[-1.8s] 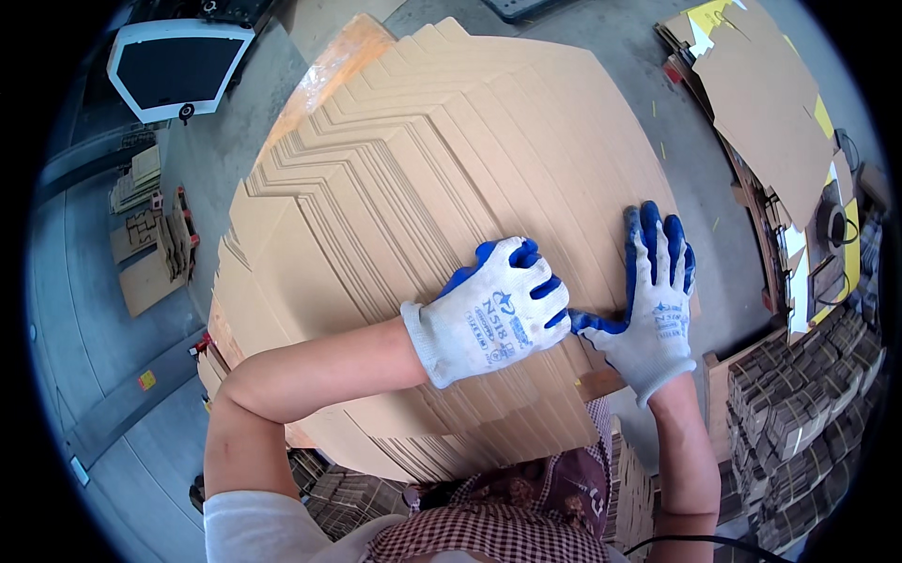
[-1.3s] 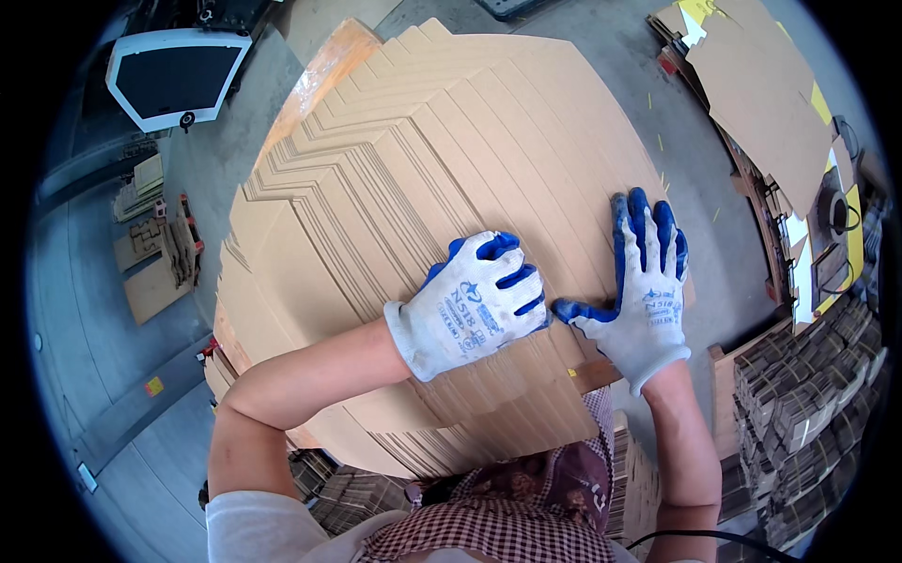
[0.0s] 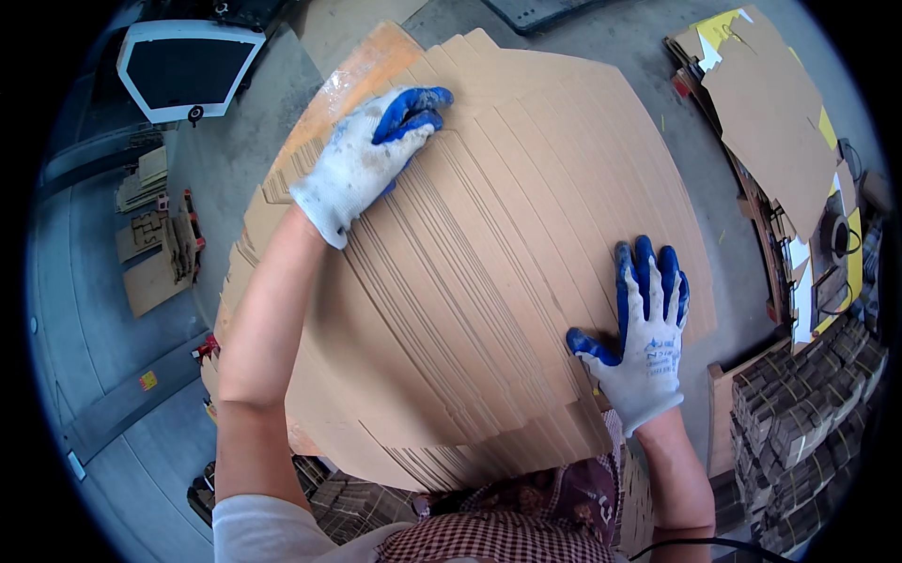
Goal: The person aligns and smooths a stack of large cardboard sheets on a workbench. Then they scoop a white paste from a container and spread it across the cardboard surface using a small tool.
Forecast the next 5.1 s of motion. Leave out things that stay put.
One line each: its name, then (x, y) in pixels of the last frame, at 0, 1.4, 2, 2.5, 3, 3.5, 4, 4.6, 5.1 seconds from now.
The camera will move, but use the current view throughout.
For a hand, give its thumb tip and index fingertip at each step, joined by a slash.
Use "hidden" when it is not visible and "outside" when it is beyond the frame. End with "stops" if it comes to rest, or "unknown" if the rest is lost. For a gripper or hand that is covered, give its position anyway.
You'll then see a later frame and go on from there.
fanned stack of brown cardboard sheets: (465, 267) (504, 283) (453, 281) (452, 280) (457, 277) (456, 267) (476, 271) (471, 277) (473, 277)
left hand: (428, 126)/(438, 99) (501, 272)/(539, 243) (325, 108)/(320, 86) (329, 122)/(335, 107) (319, 114)/(331, 103) (350, 95)/(350, 107) (358, 97)/(336, 87) (546, 345)/(557, 319) (540, 351)/(546, 335)
right hand: (582, 336)/(626, 246) (581, 319)/(620, 225) (586, 322)/(625, 227) (593, 326)/(629, 232) (592, 327)/(631, 233) (590, 324)/(628, 230) stops

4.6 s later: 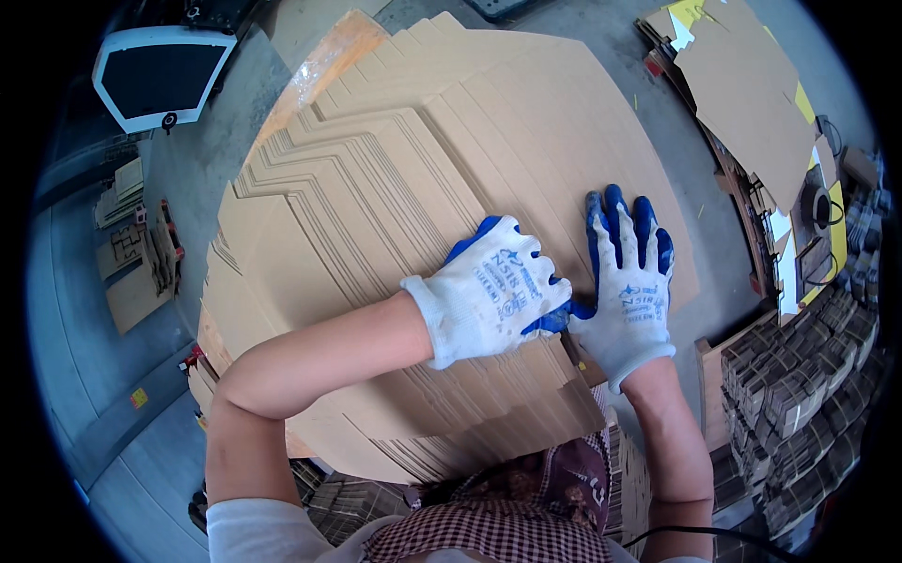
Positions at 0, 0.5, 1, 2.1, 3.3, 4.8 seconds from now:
fanned stack of brown cardboard sheets: (444, 256) (446, 257) (439, 261) (463, 268) (440, 274) (446, 282)
left hand: (526, 322)/(535, 294) (521, 328)/(526, 312) (522, 317)/(524, 314) (484, 345)/(504, 278) (503, 338)/(519, 298) (459, 342)/(486, 321)
right hand: (562, 299)/(596, 198) (558, 298)/(595, 200) (563, 298)/(600, 199) (534, 301)/(578, 215) (544, 299)/(577, 208) (511, 311)/(546, 226)

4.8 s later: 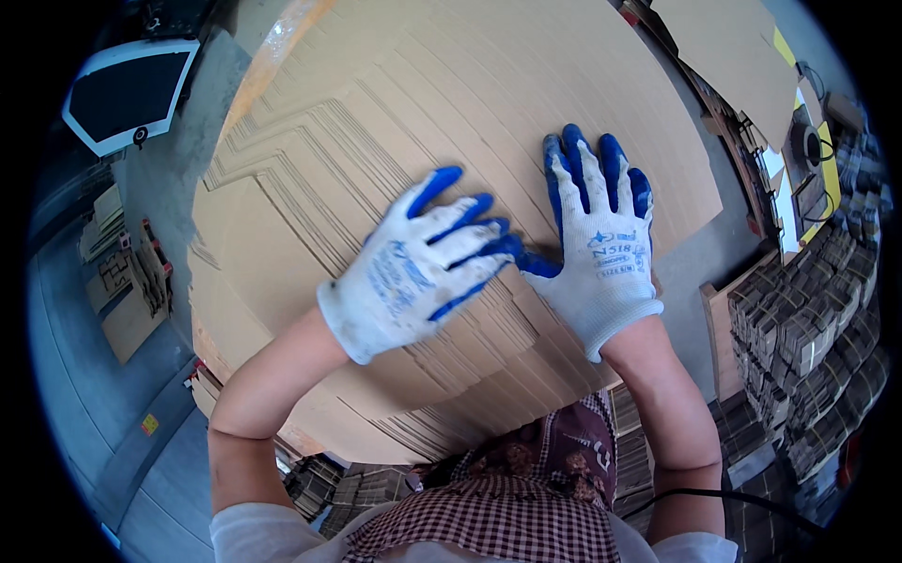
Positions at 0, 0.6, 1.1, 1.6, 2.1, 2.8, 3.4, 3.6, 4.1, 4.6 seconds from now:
fanned stack of brown cardboard sheets: (451, 214) (431, 212) (426, 216) (419, 220) (409, 229) (400, 229) (407, 237) (409, 234) (432, 238) (424, 237)
left hand: (474, 281)/(503, 252) (482, 284)/(502, 272) (469, 293)/(494, 276) (473, 306)/(490, 282) (284, 133)/(282, 104) (236, 125)/(242, 120) (233, 132)/(234, 118) (280, 145)/(274, 113) (423, 319)/(436, 274) (466, 376)/(482, 286)

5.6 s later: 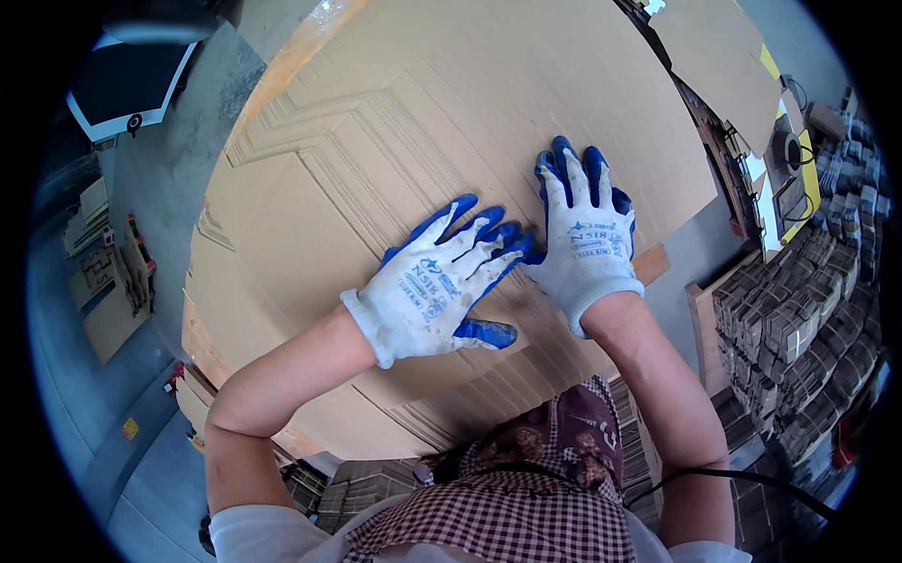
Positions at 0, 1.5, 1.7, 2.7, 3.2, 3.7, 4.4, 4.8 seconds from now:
fanned stack of brown cardboard sheets: (451, 208) (487, 214) (482, 207) (482, 209) (484, 208) (484, 213) (477, 211) (469, 210)
left hand: (511, 338)/(519, 243) (454, 223)/(466, 172) (459, 222)/(470, 173) (470, 209)/(474, 171) (470, 200)/(477, 162) (470, 212)/(474, 181) (511, 312)/(506, 235) (506, 312)/(502, 240)
right hand: (529, 242)/(547, 156) (528, 345)/(538, 312) (526, 344)/(533, 313) (542, 330)/(546, 321) (561, 310)/(573, 269) (534, 240)/(555, 166) (535, 229)/(539, 157) (530, 234)/(536, 158)

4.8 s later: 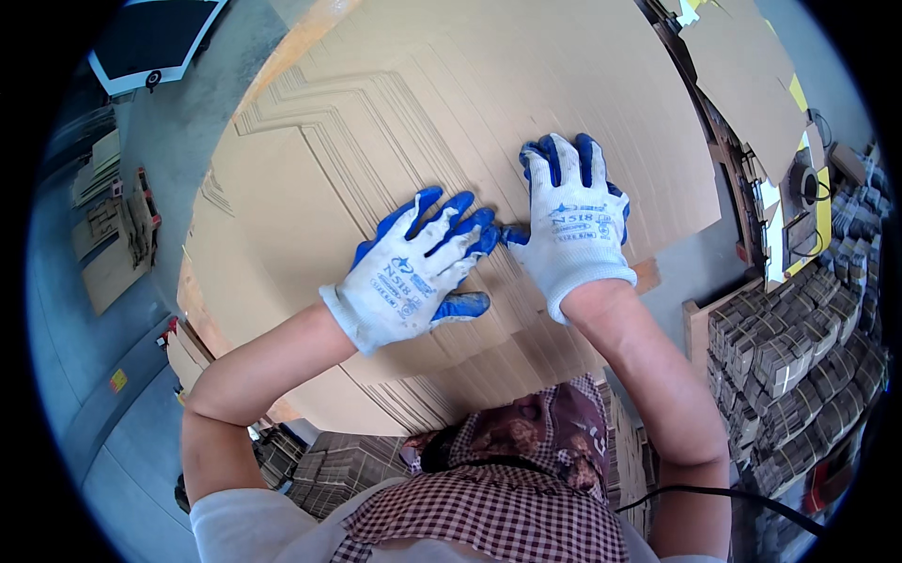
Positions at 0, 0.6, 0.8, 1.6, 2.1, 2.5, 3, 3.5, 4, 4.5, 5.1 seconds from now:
fanned stack of brown cardboard sheets: (458, 197) (443, 196) (443, 197) (445, 201) (462, 209) (467, 208) (457, 204) (450, 204) (438, 200) (438, 202) (462, 211)
left hand: (483, 304)/(488, 230) (395, 141)/(395, 88) (457, 214)/(470, 166) (442, 192)/(468, 160) (472, 227)/(495, 215) (487, 246)/(487, 225) (476, 243)/(481, 237) (476, 245)/(478, 242) (464, 269)/(481, 238) (472, 255)/(488, 244) (433, 154)/(463, 138)
right hand: (519, 228)/(534, 152) (520, 219)/(539, 149) (520, 232)/(540, 153) (526, 228)/(547, 149) (525, 221)/(542, 147) (524, 218)/(541, 145) (516, 241)/(540, 151) (517, 242)/(538, 152) (522, 243)/(544, 151) (527, 245)/(546, 151) (529, 225)/(546, 151)

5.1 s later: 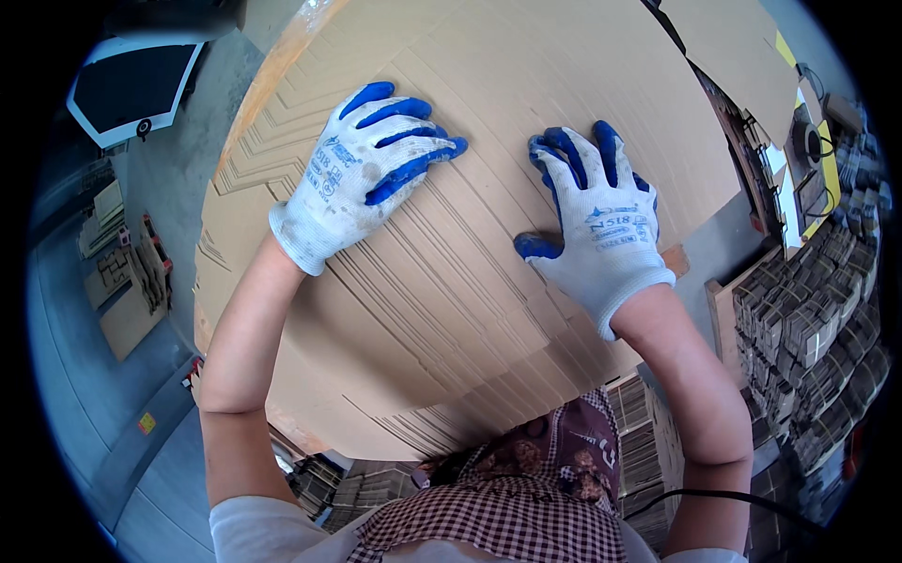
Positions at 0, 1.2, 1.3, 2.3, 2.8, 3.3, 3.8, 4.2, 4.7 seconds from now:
fanned stack of brown cardboard sheets: (462, 225) (422, 215) (421, 215) (421, 215) (419, 216) (418, 216) (420, 214) stops
left hand: (422, 167)/(451, 146) (259, 120)/(261, 93) (256, 115)/(260, 88) (255, 102)/(258, 84) (243, 93)/(257, 84) (247, 94)/(259, 82) (246, 90)/(263, 86) (271, 91)/(275, 82) (273, 95)/(273, 83)

